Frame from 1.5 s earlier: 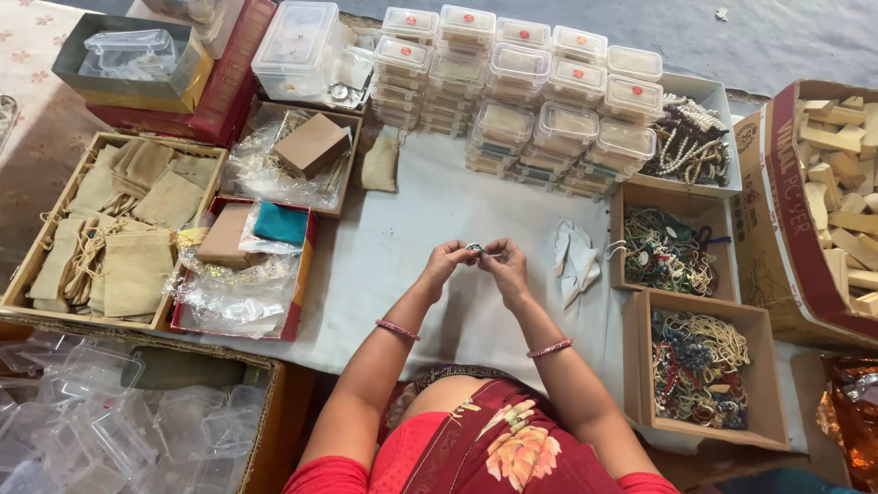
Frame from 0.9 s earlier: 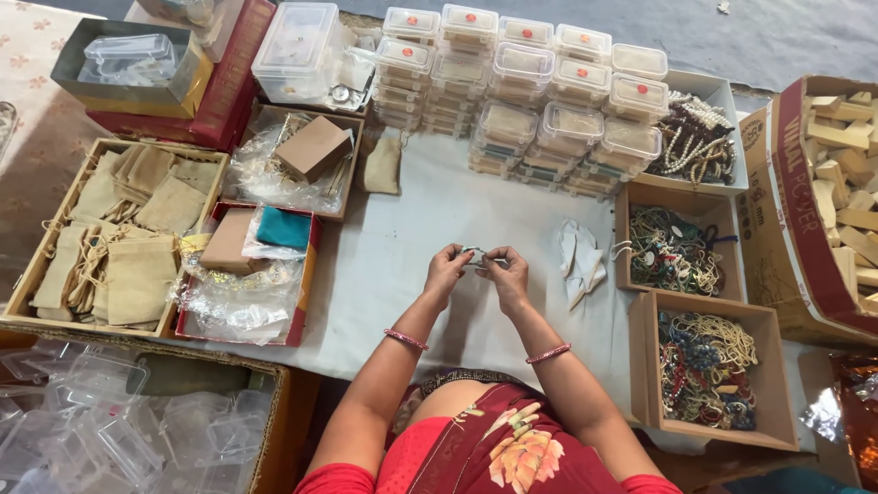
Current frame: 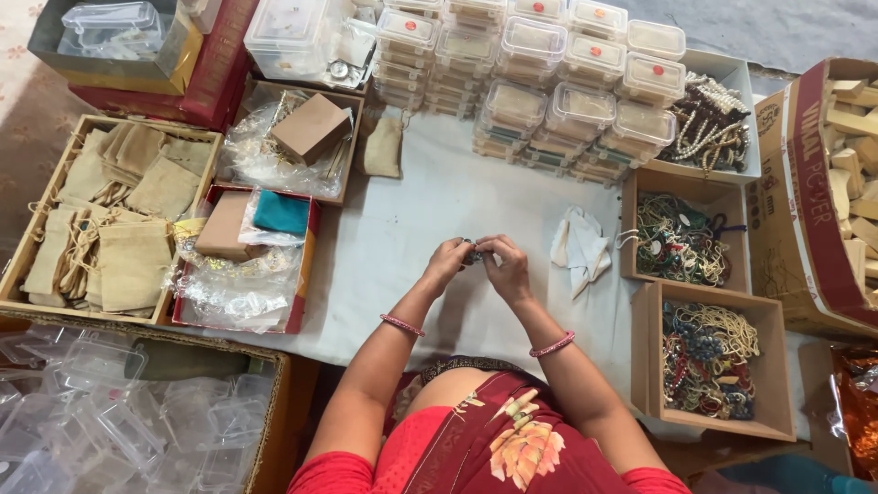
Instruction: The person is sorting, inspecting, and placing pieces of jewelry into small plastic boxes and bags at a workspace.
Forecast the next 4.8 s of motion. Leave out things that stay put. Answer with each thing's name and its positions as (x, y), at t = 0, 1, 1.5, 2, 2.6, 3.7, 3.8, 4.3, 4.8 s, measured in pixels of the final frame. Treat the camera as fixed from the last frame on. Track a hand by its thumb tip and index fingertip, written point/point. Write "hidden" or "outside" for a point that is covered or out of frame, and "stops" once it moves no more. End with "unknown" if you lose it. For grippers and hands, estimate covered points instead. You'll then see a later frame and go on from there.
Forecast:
small green and silver jewelry piece: (471, 255) (482, 262) (507, 263) (523, 276) (522, 278) (518, 274) (520, 275) (479, 272) (490, 263)
small clear plastic bag: hidden hidden hidden hidden hidden (277, 308) (278, 310) (412, 262) (482, 246)
left hand: (471, 243)/(474, 255) (478, 256)/(476, 249) (427, 267)/(421, 261) (262, 338)/(262, 326) (257, 339)/(269, 327) (280, 310)/(271, 305) (285, 309)/(272, 309) (419, 270)/(407, 265) (489, 256)/(476, 250)
right hand: (484, 250)/(479, 246) (487, 249)/(481, 241) (513, 258)/(510, 248) (527, 270)/(526, 263) (527, 273)/(525, 264) (524, 270)/(522, 261) (525, 270)/(522, 262) (485, 267)/(479, 261) (496, 252)/(492, 245)

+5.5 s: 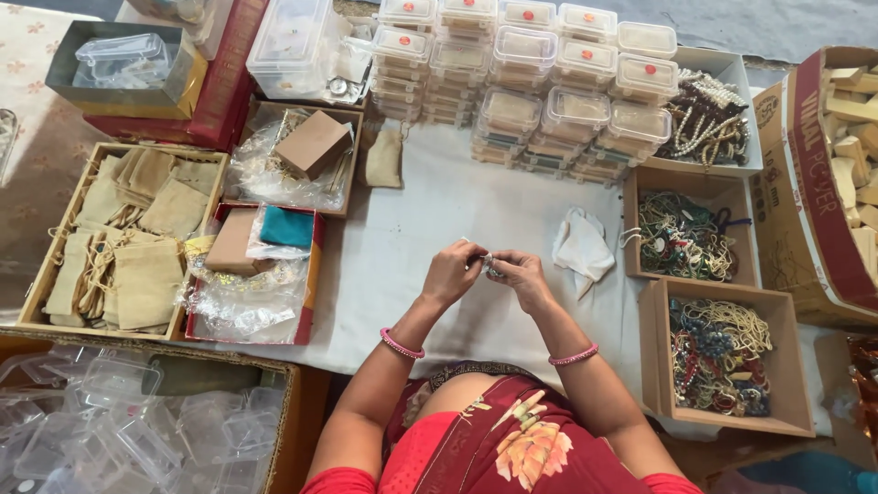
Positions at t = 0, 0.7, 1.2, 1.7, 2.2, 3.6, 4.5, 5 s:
small green and silver jewelry piece: (494, 270) (496, 265) (491, 271) (481, 259) (471, 259) (494, 266) (522, 250) (515, 253)
small clear plastic bag: (486, 258) (480, 260) (482, 274) (480, 259) (483, 253) (503, 261) (515, 251) (507, 256)
left hand: (482, 259)/(485, 253) (483, 268)/(482, 246) (491, 280)/(496, 244) (490, 269)/(483, 254) (491, 268)/(485, 249) (500, 271)/(491, 243) (455, 278)/(442, 257) (446, 275)/(432, 250)
right hand: (494, 259)/(489, 257) (495, 256)/(490, 250) (495, 259)/(487, 256) (476, 262)/(483, 250) (491, 249)/(494, 241) (505, 272)/(507, 258) (508, 279)/(526, 243) (500, 275)/(517, 242)

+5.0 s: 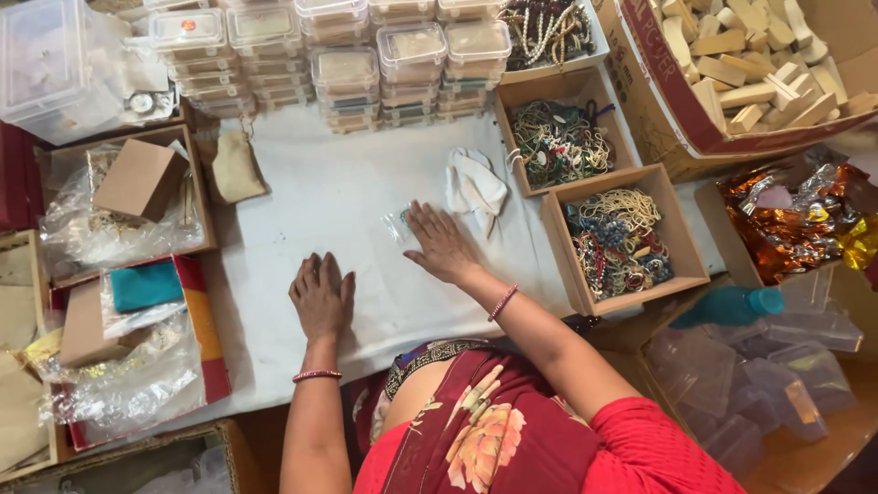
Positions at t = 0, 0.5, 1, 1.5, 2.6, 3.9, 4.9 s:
small green and silver jewelry piece: (406, 220) (406, 220) (406, 220) (406, 220) (406, 220) (415, 235) hidden
beige drawstring pouch: outside outside outside outside outside (371, 256) (372, 264)
left hand: (351, 275)/(326, 254) (349, 277)/(325, 258) (361, 296)/(345, 277) (178, 326)/(158, 316) (37, 299)/outside (378, 264)/(376, 256) (371, 258)/(378, 248)
right hand: (406, 254)/(410, 214) (404, 253)/(406, 214) (414, 258)/(417, 222) (421, 266)/(422, 232) (416, 274)/(417, 240) (423, 238)/(414, 218) (386, 260)/(376, 259)

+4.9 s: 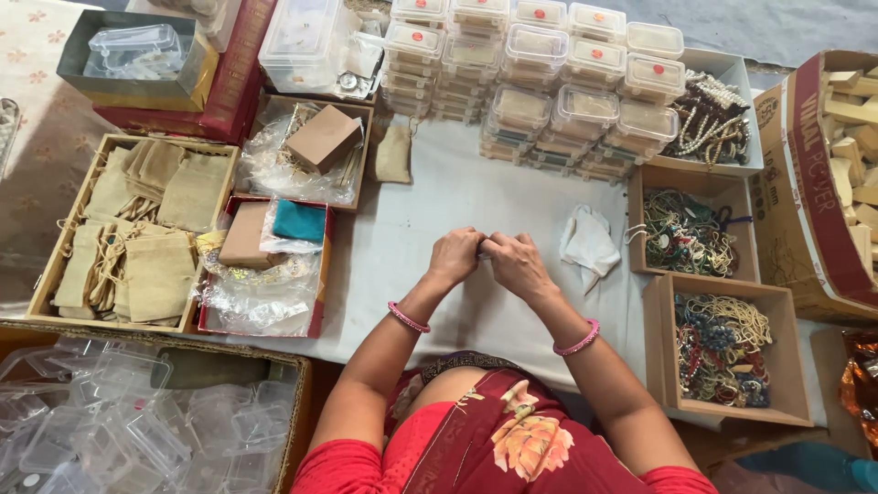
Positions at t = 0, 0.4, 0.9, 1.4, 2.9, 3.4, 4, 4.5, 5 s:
beige drawstring pouch: (483, 250) (480, 246) (483, 255) (483, 246) (489, 258) (491, 278) (503, 261) (504, 261) (470, 233)
left hand: (478, 250)/(487, 243) (473, 249)/(485, 245) (480, 263)/(488, 252) (479, 250)/(490, 234) (488, 257)/(487, 233) (480, 238)/(476, 230) (480, 248)/(475, 238) (456, 257)/(452, 247) (341, 305)/(333, 295)
right hand: (492, 254)/(484, 250) (484, 275)/(483, 254) (490, 271)/(486, 266) (494, 259)/(491, 241) (488, 260)/(501, 255) (488, 275)/(487, 267) (499, 253)/(504, 250) (498, 260)/(502, 257) (472, 239)/(480, 229)

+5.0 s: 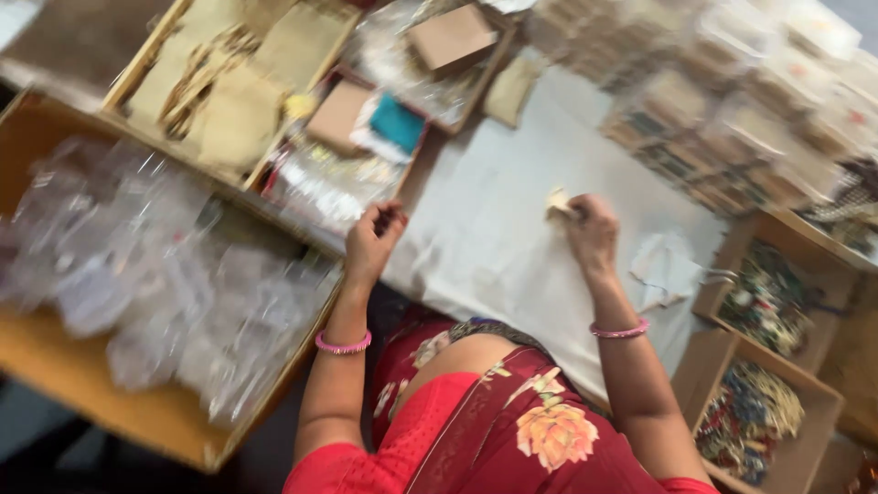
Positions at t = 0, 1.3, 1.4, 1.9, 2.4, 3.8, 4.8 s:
small clear plastic box: hidden (245, 213) (255, 225) (545, 219) (545, 229) (559, 229) (557, 228)
white cloth: (664, 269) (664, 269) (664, 269) (624, 201) (561, 210) (590, 221) (565, 208)
left hand: (406, 220)/(401, 206) (221, 216)/(209, 208) (223, 223)/(212, 218) (518, 216)/(522, 191) (529, 224)/(534, 204) (545, 218)/(546, 206) (531, 200)/(538, 204)
right hand: (557, 213)/(569, 206) (653, 260)/(688, 252) (650, 267)/(682, 258) (618, 232)/(629, 216) (566, 244)/(553, 219) (589, 253)/(578, 234) (535, 237)/(536, 219)

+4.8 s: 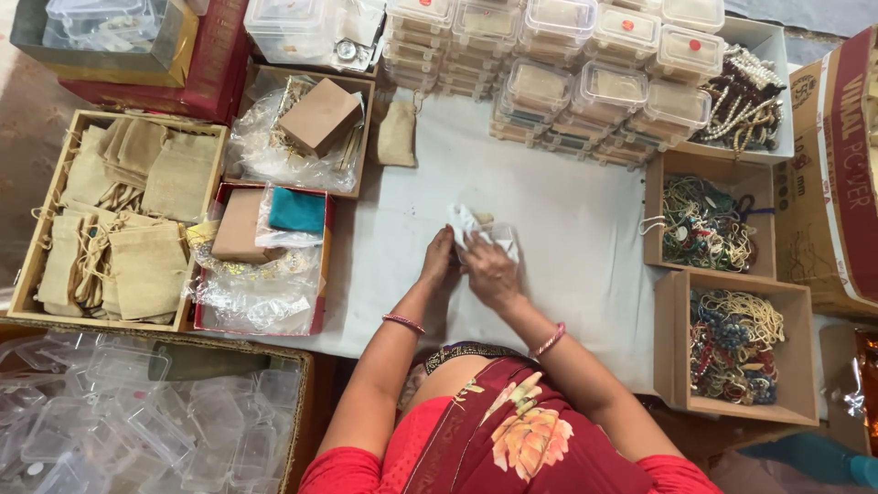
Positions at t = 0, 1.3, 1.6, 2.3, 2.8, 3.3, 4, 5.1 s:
white cloth: (475, 231) (490, 225) (496, 220) (506, 220) (501, 237) (471, 232) (506, 216) (499, 221)
left hand: (451, 229)/(462, 228) (460, 238)/(463, 230) (458, 236)/(462, 227) (461, 240)/(463, 229) (460, 239)/(462, 229) (449, 231)/(461, 233) (463, 238)/(464, 230) (473, 259)/(462, 231)
right hand: (465, 265)/(458, 247) (486, 253)/(478, 244) (492, 242)/(484, 232) (497, 242)/(495, 238) (503, 267)/(493, 258) (463, 256)/(456, 251) (509, 242)/(498, 233) (505, 248)/(492, 237)

